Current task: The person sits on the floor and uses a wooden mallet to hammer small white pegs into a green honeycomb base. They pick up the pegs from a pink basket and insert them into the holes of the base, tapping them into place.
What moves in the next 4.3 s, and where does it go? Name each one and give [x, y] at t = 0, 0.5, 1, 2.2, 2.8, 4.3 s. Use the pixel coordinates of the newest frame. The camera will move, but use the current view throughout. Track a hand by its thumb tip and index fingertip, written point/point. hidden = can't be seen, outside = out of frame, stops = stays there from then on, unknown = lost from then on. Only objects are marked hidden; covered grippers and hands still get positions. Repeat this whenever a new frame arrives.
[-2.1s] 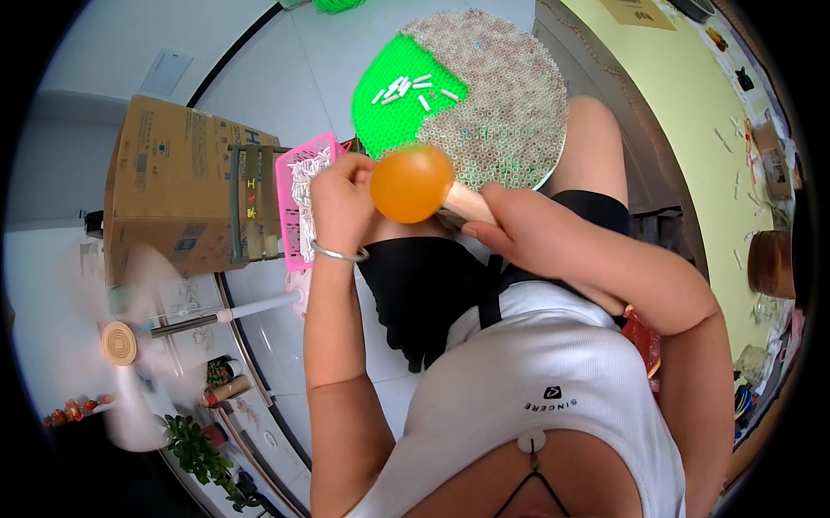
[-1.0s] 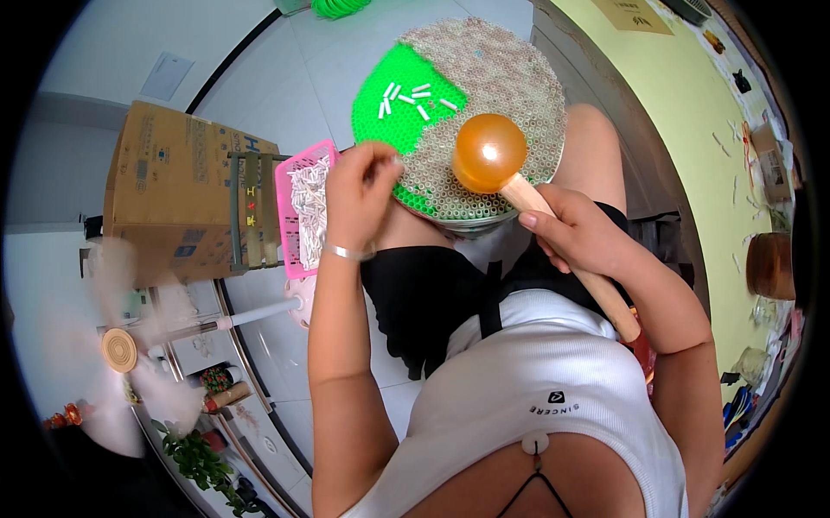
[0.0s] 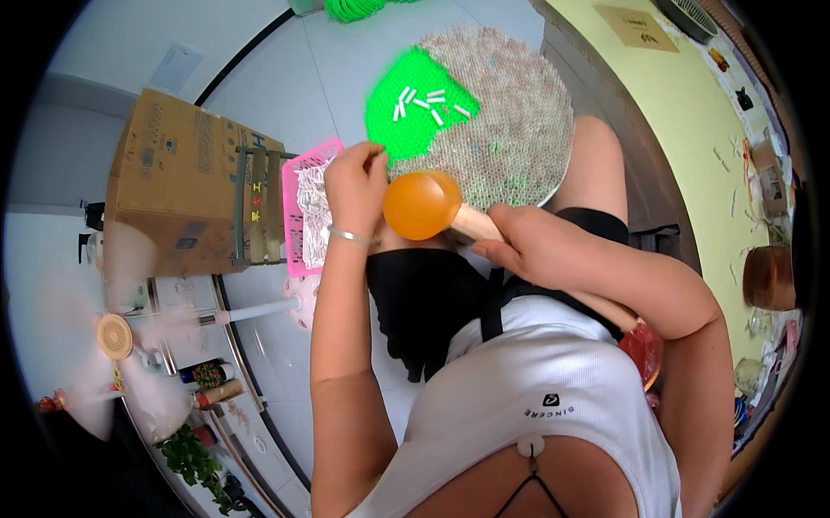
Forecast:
wooden mallet with orange head: [469, 221] [519, 199] [521, 198] [533, 200] [526, 197] [536, 191]
small white peg: [396, 113] [396, 112] [426, 199] hidden hidden hidden
left hand: [386, 156]/[380, 148] [392, 112]/[390, 108] [423, 199]/[420, 191] [422, 116]/[419, 107] [409, 188]/[407, 181] [423, 135]/[415, 122]
right hand: [477, 250]/[501, 242] [519, 225]/[531, 234] [520, 220]/[534, 233] [531, 225]/[546, 236] [524, 221]/[539, 233] [533, 213]/[548, 229]

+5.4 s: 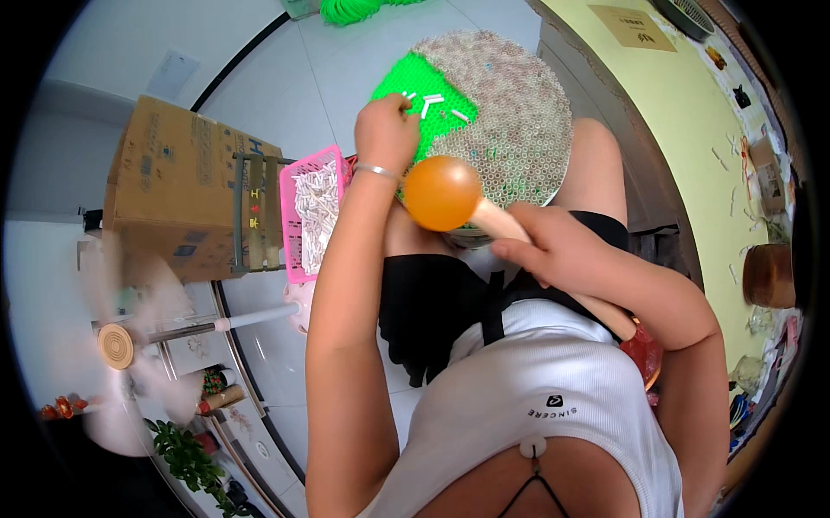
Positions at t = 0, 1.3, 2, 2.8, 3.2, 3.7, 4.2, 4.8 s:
wooden mallet with orange head: [490, 218] [509, 210] [458, 208] [519, 197] [518, 195] [503, 208] [483, 199] [497, 206]
pair of small white pegs: [409, 96] [409, 96] [409, 96] [383, 164] [404, 213] [404, 214] [404, 215] hidden
left hand: [412, 115]/[407, 108] [415, 199]/[414, 193] [375, 127]/[375, 118] [385, 166]/[393, 154] [418, 209]/[418, 200] [427, 213]/[431, 205] [409, 214]/[405, 210] [416, 208]/[409, 208]
right hand: [491, 247]/[513, 243] [509, 238]/[523, 241] [460, 236]/[482, 231] [516, 222]/[533, 233] [516, 220]/[536, 232] [503, 236]/[519, 243] [482, 228]/[501, 234] [498, 234]/[513, 242]

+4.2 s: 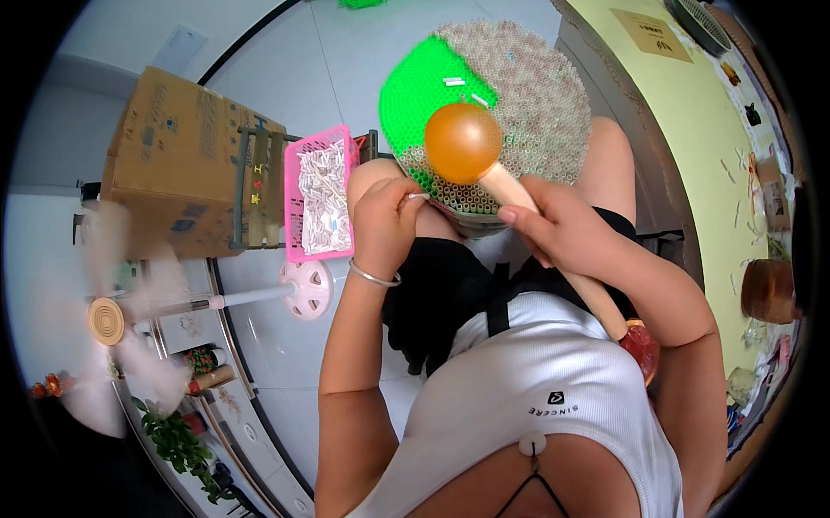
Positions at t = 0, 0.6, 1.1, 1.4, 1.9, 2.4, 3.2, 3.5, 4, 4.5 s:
wooden mallet with orange head: [501, 184] [514, 193] [468, 195] [544, 168] [561, 181] [523, 180] [512, 179] [513, 181] [465, 178] [504, 175]
pair of small white pegs: [453, 80] [453, 80] [453, 80] [453, 80] [426, 124] [398, 174] [415, 178] hidden hidden hidden
left hand: [420, 196]/[417, 192] [428, 190]/[421, 190] [381, 179]/[382, 171] [407, 113]/[408, 98] [447, 92]/[449, 89] [413, 172]/[408, 166] [425, 181]/[424, 172] [428, 182]/[428, 174] [407, 192]/[409, 194] [429, 184]/[429, 180]
right hand: [499, 213]/[515, 222] [514, 221]/[527, 231] [472, 221]/[493, 218] [540, 189]/[551, 206] [557, 201]/[568, 219] [521, 206]/[535, 218] [510, 206]/[523, 214] [512, 208]/[523, 217] [467, 201]/[488, 199] [501, 202]/[517, 213]

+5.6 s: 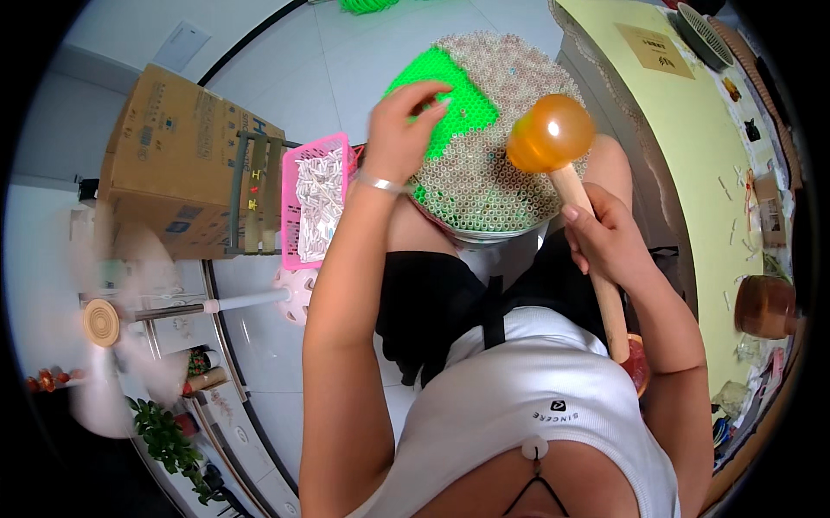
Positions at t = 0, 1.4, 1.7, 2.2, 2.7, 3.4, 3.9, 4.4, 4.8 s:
wooden mallet with orange head: [568, 183] [478, 182] [545, 162] [547, 168] [544, 165] [543, 167] [539, 165] [532, 167] [501, 201]
left hand: [445, 109]/[444, 96] [316, 217]/[306, 213] [348, 240]/[334, 228] [331, 221]/[334, 227] [307, 223]/[315, 218] [308, 197]/[312, 192] [412, 188]/[410, 180] [421, 187]/[421, 183] [378, 192]/[385, 179]
right hand: [563, 204]/[568, 218] [478, 207]/[496, 212] [543, 176]/[546, 188] [542, 179]/[540, 191] [542, 173]/[538, 188] [538, 178]/[536, 193] [535, 178]/[534, 192] [530, 185]/[532, 190] [482, 221]/[487, 198]

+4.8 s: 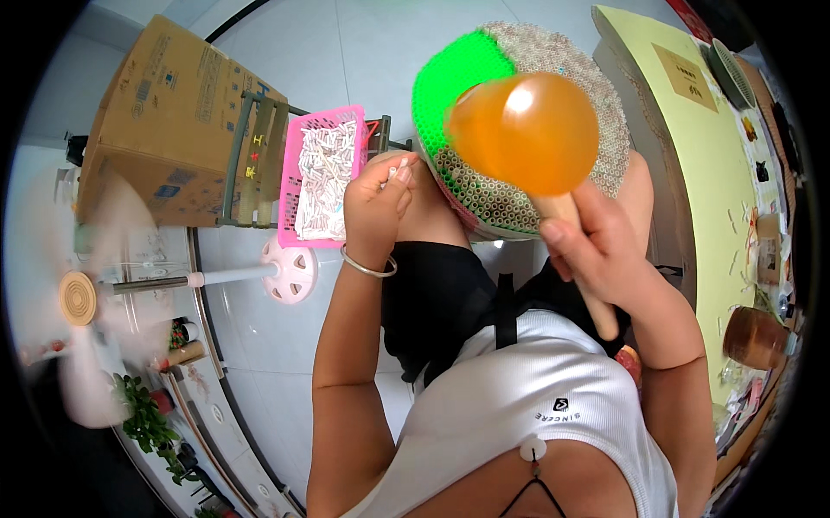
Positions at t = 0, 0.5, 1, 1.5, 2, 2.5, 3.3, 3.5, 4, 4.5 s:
wooden mallet with orange head: [554, 205] [540, 171] [539, 187] [530, 186] [526, 188] [480, 176] [530, 185] [517, 180] [537, 165] [533, 188]
left hand: [406, 173]/[414, 161] [424, 174]/[424, 173] [442, 169]/[431, 164] [446, 162]/[434, 162] [445, 163]/[440, 161] [395, 183]/[411, 178] [443, 169]/[444, 164] [407, 175]/[418, 170] [419, 189]/[419, 176] [447, 182]/[447, 176]
right hand: [535, 223]/[536, 199] [537, 194]/[539, 207] [537, 209]/[541, 222] [526, 207]/[532, 223] [523, 210]/[527, 224] [478, 201]/[496, 212] [527, 207]/[530, 221] [514, 211]/[516, 223] [534, 189]/[534, 205] [530, 214]/[535, 222]

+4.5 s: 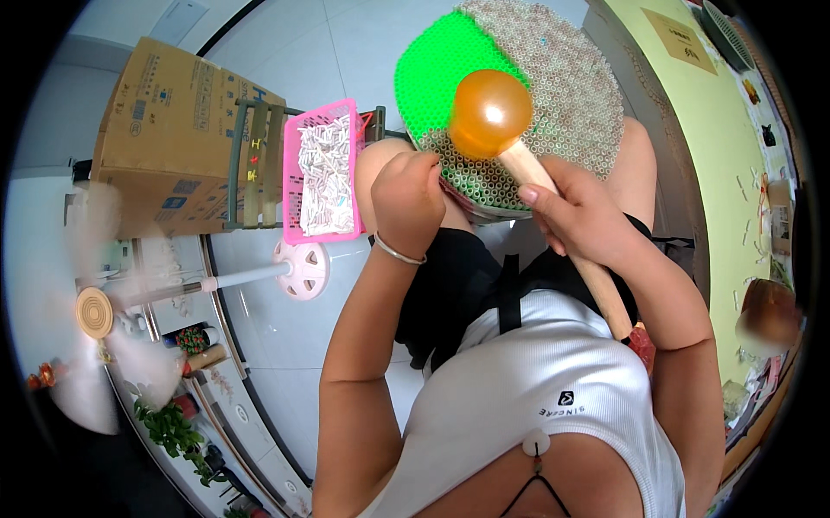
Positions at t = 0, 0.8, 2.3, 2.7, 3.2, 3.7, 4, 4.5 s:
wooden mallet with orange head: [521, 163] [526, 154] [557, 157] [557, 158] [552, 164] [533, 175] [508, 183] [550, 143]
left hand: [436, 165]/[435, 159] [440, 164]/[438, 162] [339, 197]/[334, 200] [307, 186]/[312, 187] [430, 174]/[429, 160] [440, 175]/[450, 157] [404, 172]/[405, 147] [482, 281]/[493, 270]
right hand: [519, 190]/[527, 199] [523, 178]/[529, 192] [555, 176]/[560, 188] [552, 179]/[556, 189] [546, 185]/[551, 194] [532, 202]/[541, 211] [506, 209]/[524, 202] [549, 165]/[553, 181]

